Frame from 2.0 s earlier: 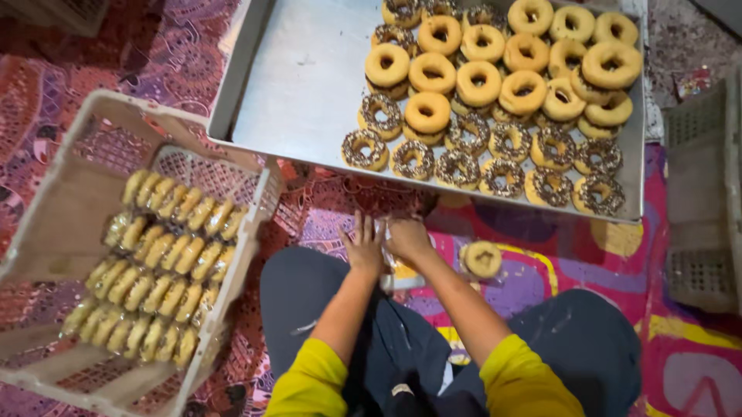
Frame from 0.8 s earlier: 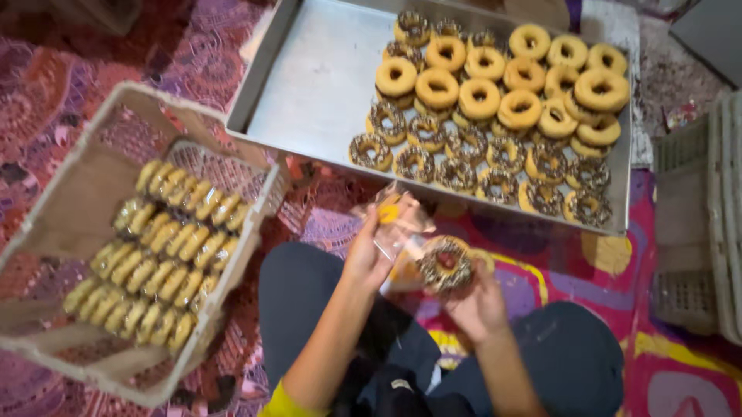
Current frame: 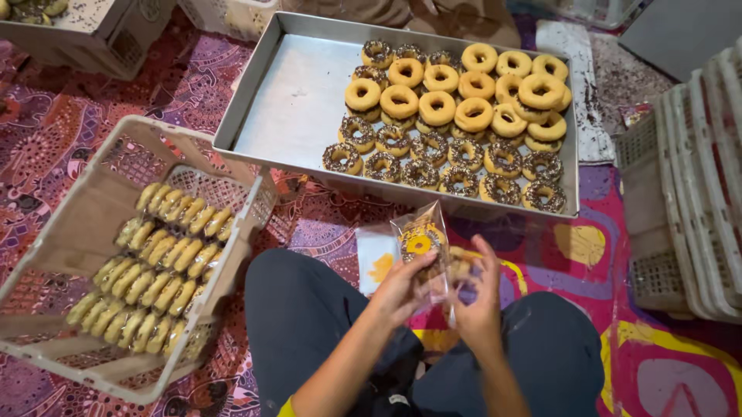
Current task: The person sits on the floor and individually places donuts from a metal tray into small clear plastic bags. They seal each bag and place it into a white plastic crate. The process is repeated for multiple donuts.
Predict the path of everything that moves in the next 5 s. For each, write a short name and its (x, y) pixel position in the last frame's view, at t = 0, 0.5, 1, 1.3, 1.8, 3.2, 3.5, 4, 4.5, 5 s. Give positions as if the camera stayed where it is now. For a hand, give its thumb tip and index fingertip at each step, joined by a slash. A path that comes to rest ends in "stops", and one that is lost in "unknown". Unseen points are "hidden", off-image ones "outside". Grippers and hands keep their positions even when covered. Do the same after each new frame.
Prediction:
donut in clear bag: (460, 262) (460, 262) (460, 262) (460, 262) (460, 262) (446, 277) (372, 263) (304, 225) (251, 194) (247, 196)
chocolate sprinkle donut: (421, 243) (432, 314) (428, 338) (407, 391) (372, 341) (443, 266) (369, 243) (296, 215) (235, 191) (235, 193)
clear plastic bag with yellow logo: (421, 241) (434, 305) (432, 331) (407, 391) (371, 339) (443, 265) (369, 243) (296, 215) (235, 191) (235, 193)
left hand: (433, 254)/(439, 247) (432, 278)/(440, 278) (420, 310)/(430, 301) (402, 332)/(413, 338) (343, 294)/(355, 290) (458, 286)/(424, 262) (370, 268)/(328, 237) (255, 198)/(209, 176) (239, 179)/(239, 180) (373, 278)/(362, 233)
right hand: (443, 273)/(467, 243) (459, 281)/(455, 265) (511, 283)/(514, 270) (443, 359)/(439, 298) (375, 303)/(367, 302) (466, 281)/(462, 269) (454, 281)/(448, 272) (463, 268)/(455, 262) (461, 271)/(453, 267) (382, 255)/(379, 236)

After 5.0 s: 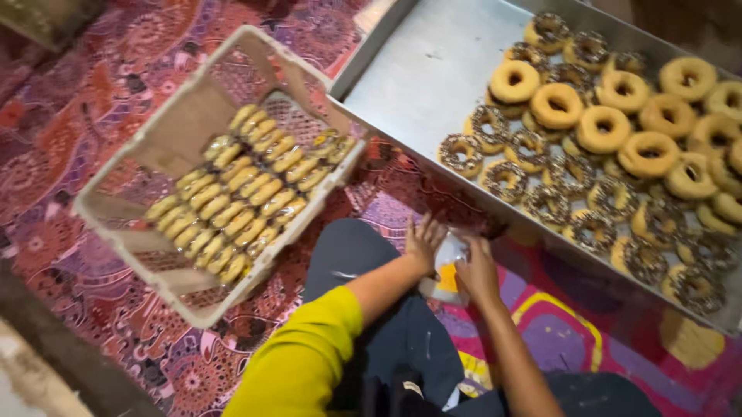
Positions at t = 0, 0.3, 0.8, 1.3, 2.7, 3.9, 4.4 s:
chocolate sprinkle donut: (659, 220) (659, 220) (659, 220) (674, 211) (512, 387) (406, 301) (432, 306)
clear plastic bag with yellow logo: hidden hidden (439, 258) (434, 243) (513, 374) (406, 300) (432, 306)
left hand: (436, 281)/(442, 230) (440, 285)/(451, 235) (424, 232)/(443, 236) (424, 225)/(450, 226) (517, 358)/(529, 355) (385, 312)/(388, 306) (403, 327)/(403, 304)
right hand: (458, 265)/(462, 244) (442, 249)/(449, 244) (445, 315)/(448, 290) (639, 224)/(713, 195) (568, 392)/(566, 374) (439, 306)/(433, 302) (444, 310)/(450, 296)

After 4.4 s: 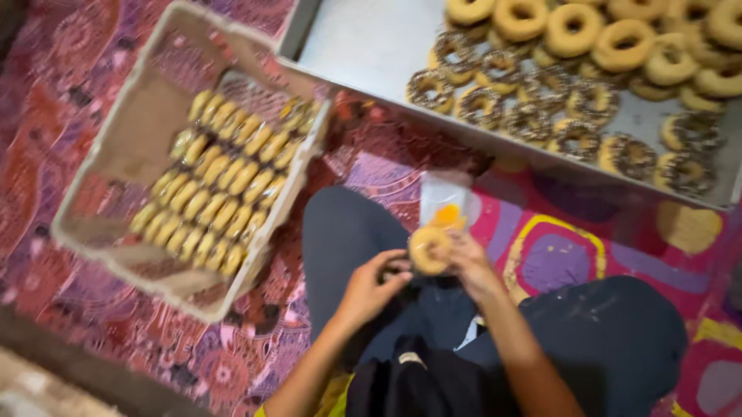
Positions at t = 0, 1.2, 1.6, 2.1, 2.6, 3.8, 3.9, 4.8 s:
chocolate sprinkle donut: (430, 250) (523, 229) stops
chocolate sprinkle donut: (592, 101) (592, 101) (594, 95) (518, 224) (499, 231) (478, 343) (469, 314) (439, 246)
clear plastic bag with yellow logo: (430, 250) (523, 229) stops
clear plastic bag with yellow logo: hidden (419, 203) (430, 172) (482, 188) (499, 224) (479, 345) (469, 322) (439, 246)
left hand: (403, 275)/(398, 255) (387, 177)/(409, 174) (388, 148)/(412, 138) (447, 168)/(467, 158) (509, 223)/(513, 214) (493, 331)/(508, 329) (450, 285)/(491, 272) (399, 276)/(390, 246)
right hand: (441, 250)/(446, 236) (470, 215)/(481, 202) (569, 102)/(663, 47) (508, 253)/(617, 206) (531, 277)/(608, 236) (482, 355)/(472, 312) (460, 328)/(452, 301) (460, 245)/(466, 229)

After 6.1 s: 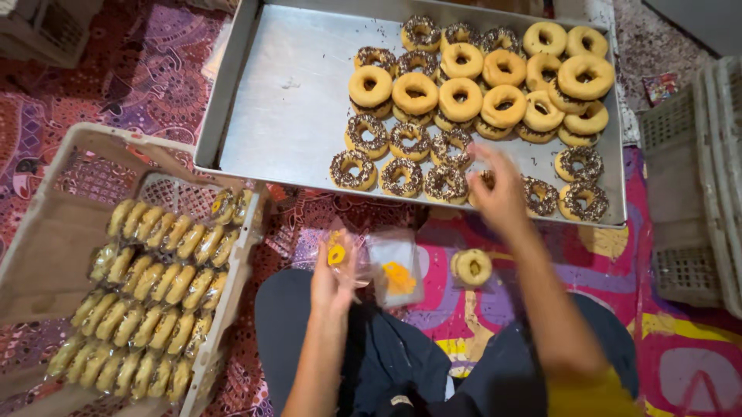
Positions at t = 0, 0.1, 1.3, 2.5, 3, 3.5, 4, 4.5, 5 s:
chocolate sprinkle donut: (471, 271) (471, 271) (471, 271) (471, 271) (471, 271) (471, 271) (476, 288) (152, 249) (170, 224)
chocolate sprinkle donut: (472, 265) (472, 265) (472, 265) (472, 265) (472, 265) (472, 265) (475, 283) (170, 244) (206, 190)
chocolate sprinkle donut: (453, 148) (453, 148) (441, 276) outside (351, 342) (385, 330) (472, 276) (190, 241) (213, 220)
clear plastic bag with yellow logo: (471, 271) (471, 271) (471, 271) (471, 271) (471, 271) (471, 271) (477, 289) (151, 250) hidden
clear plastic bag with yellow logo: (472, 265) (472, 265) (472, 265) (472, 265) (472, 265) (472, 265) (475, 283) (170, 245) hidden
clear plastic bag with yellow logo: (343, 258) (334, 261) (449, 288) outside (349, 346) (385, 334) (473, 277) (190, 241) hidden
left hand: (321, 244)/(339, 234) (312, 247)/(333, 234) (450, 276)/(453, 255) outside (324, 367)/(327, 360) (368, 350)/(364, 340) (489, 301)/(450, 281) (209, 252)/(127, 245) (222, 195)/(185, 184)
right hand: (469, 173)/(470, 149) (473, 173)/(477, 127) (474, 329)/(543, 280) outside/(474, 402) (379, 323)/(369, 325) (403, 323)/(400, 311) (498, 284)/(492, 278) (479, 280)/(463, 276) (479, 263)/(462, 265)

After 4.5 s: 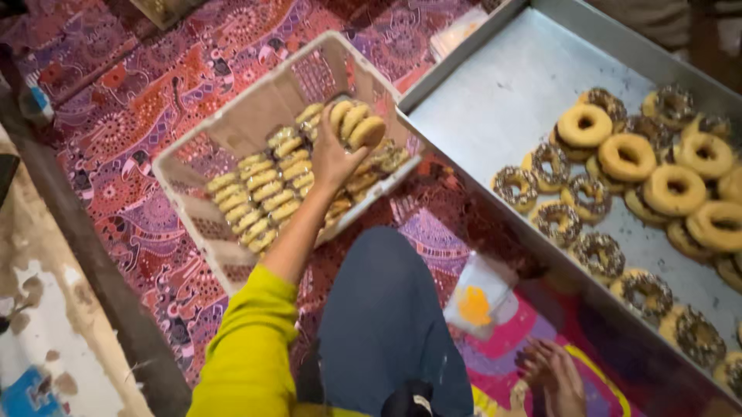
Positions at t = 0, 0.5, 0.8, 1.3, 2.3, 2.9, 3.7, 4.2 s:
chocolate sprinkle donut: (342, 118) (360, 113) (369, 110) (382, 106) stops
chocolate sprinkle donut: (355, 124) (387, 106) (383, 118) (392, 113) stops
chocolate sprinkle donut: (368, 132) (380, 131) (384, 130) (394, 124) stops
chocolate sprinkle donut: (643, 295) (643, 295) (643, 295) (643, 295) (643, 295) (684, 318) (544, 310) (534, 408)
clear plastic bag with yellow logo: hidden hidden hidden hidden (469, 260) (528, 267) (540, 313) (534, 398)
left hand: (371, 149)/(332, 103) (396, 119)/(376, 92) (390, 129)/(377, 101) (478, 273)/(479, 244) (466, 225)/(488, 236) (517, 231)/(543, 231) (561, 337)/(574, 326) (546, 388)/(552, 394)
right hand: (556, 349)/(540, 334) (566, 336)/(544, 325) (551, 332)/(538, 323) (511, 310)/(517, 299) (640, 306)/(659, 278) (659, 353)/outside (576, 398)/(673, 405) outside/(576, 403)

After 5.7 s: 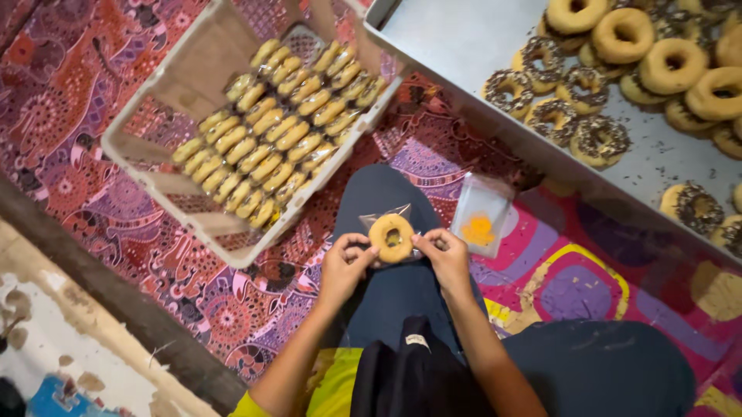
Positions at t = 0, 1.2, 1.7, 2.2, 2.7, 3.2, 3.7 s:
chocolate sprinkle donut: (391, 237) (545, 251) stops
chocolate sprinkle donut: (599, 140) (599, 140) (591, 138) (548, 237) (538, 243) (556, 351) (489, 361)
clear plastic bag with yellow logo: (391, 235) (545, 251) stops
clear plastic bag with yellow logo: hidden (489, 194) (466, 178) (545, 225) (543, 240) (557, 344) (489, 361)
left hand: (375, 247)/(370, 240) (470, 189)/(429, 156) (440, 152)/(469, 148) (509, 194)/(520, 183) (531, 224)/(530, 211) (559, 318)/(563, 309) (518, 355)/(530, 359)
right hand: (416, 237)/(420, 237) (479, 220)/(482, 195) (578, 163)/(627, 89) (539, 268)/(647, 221) (590, 296)/(630, 279) (573, 324)/(583, 309) (512, 368)/(508, 326)

